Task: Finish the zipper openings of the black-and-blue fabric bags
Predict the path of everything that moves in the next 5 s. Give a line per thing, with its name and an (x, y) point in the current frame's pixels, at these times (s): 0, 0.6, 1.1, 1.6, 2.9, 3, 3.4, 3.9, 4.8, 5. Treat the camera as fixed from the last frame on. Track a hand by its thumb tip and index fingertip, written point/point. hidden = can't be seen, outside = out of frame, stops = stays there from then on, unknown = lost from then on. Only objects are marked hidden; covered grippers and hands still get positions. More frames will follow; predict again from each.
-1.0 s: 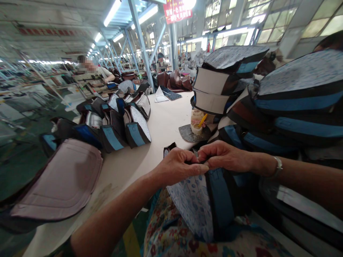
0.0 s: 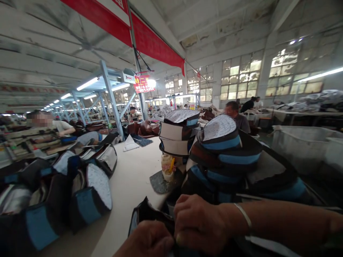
black bag with light blue stripe: (166, 228) outside outside outside outside outside outside outside outside outside
left hand: (179, 237)/(162, 253) (142, 228)/(135, 242) outside outside outside outside (150, 256)/outside outside outside outside
right hand: (176, 244)/(181, 236) (151, 227)/(154, 230) outside/(143, 256) outside/(153, 252) (154, 252)/(151, 249) (153, 256)/(151, 251) (153, 249)/(151, 252) (159, 243)/(161, 248) outside/(148, 252) outside/(150, 256)

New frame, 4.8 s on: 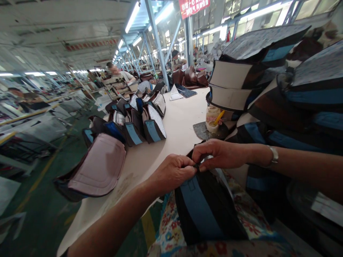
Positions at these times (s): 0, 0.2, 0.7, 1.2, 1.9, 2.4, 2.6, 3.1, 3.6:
left hand: (195, 171)/(193, 179) (193, 172)/(189, 179) (190, 173)/(185, 181) (187, 173)/(181, 180) (189, 172)/(184, 180) (200, 167)/(185, 178) (200, 175)/(192, 185) (193, 166)/(197, 176) (197, 176)/(192, 179)
right hand: (203, 174)/(197, 166) (200, 171)/(198, 169) (196, 154)/(198, 157) (196, 169)/(193, 171) (194, 173)/(196, 170) (205, 176)/(203, 176) (208, 171)/(204, 174) (207, 176)/(212, 177) (204, 179)/(209, 178)

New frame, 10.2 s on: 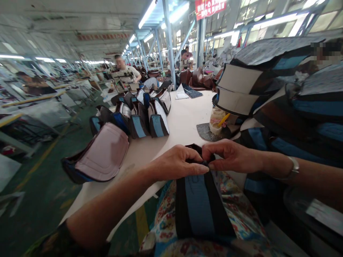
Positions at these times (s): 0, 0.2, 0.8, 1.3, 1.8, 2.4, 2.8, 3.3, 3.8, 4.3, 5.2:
left hand: (207, 172)/(202, 171) (205, 170)/(203, 171) (209, 165)/(201, 170) (201, 165)/(198, 172) (199, 165)/(202, 171) (204, 169)/(204, 176) (202, 167)/(196, 174) (197, 164)/(194, 172) (196, 160)/(194, 170) (200, 162)/(200, 167) (208, 166)/(200, 175)
right hand: (208, 169)/(208, 166) (211, 168)/(210, 167) (210, 164)/(208, 166) (207, 156)/(206, 158) (214, 163)/(206, 162) (212, 157)/(216, 163) (213, 167)/(209, 160) (204, 159)/(208, 164) (204, 161)/(207, 165) (205, 160)/(205, 164) (210, 172)/(211, 173)

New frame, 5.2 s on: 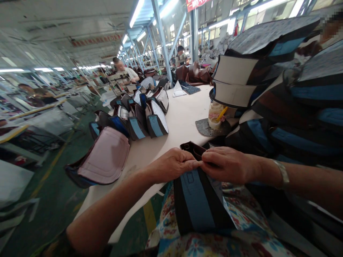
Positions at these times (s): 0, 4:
left hand: (202, 165)/(195, 173) (152, 153)/(154, 154)
right hand: (206, 170)/(207, 171) (158, 105)/(159, 106)

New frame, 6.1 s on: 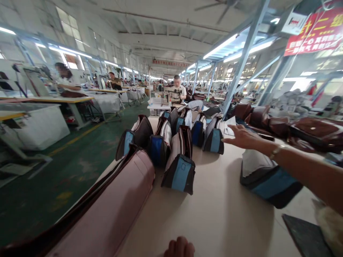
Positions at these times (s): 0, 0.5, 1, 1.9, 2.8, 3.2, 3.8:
black bag with light blue stripe: (214, 137) (216, 142) (249, 182) outside hidden hidden hidden
black bag with royal blue stripe: (198, 131) (201, 130) (220, 177) (210, 192) stops
right hand: (225, 138)/(230, 125) (207, 131)/(210, 130) (240, 178)/(242, 180) unknown

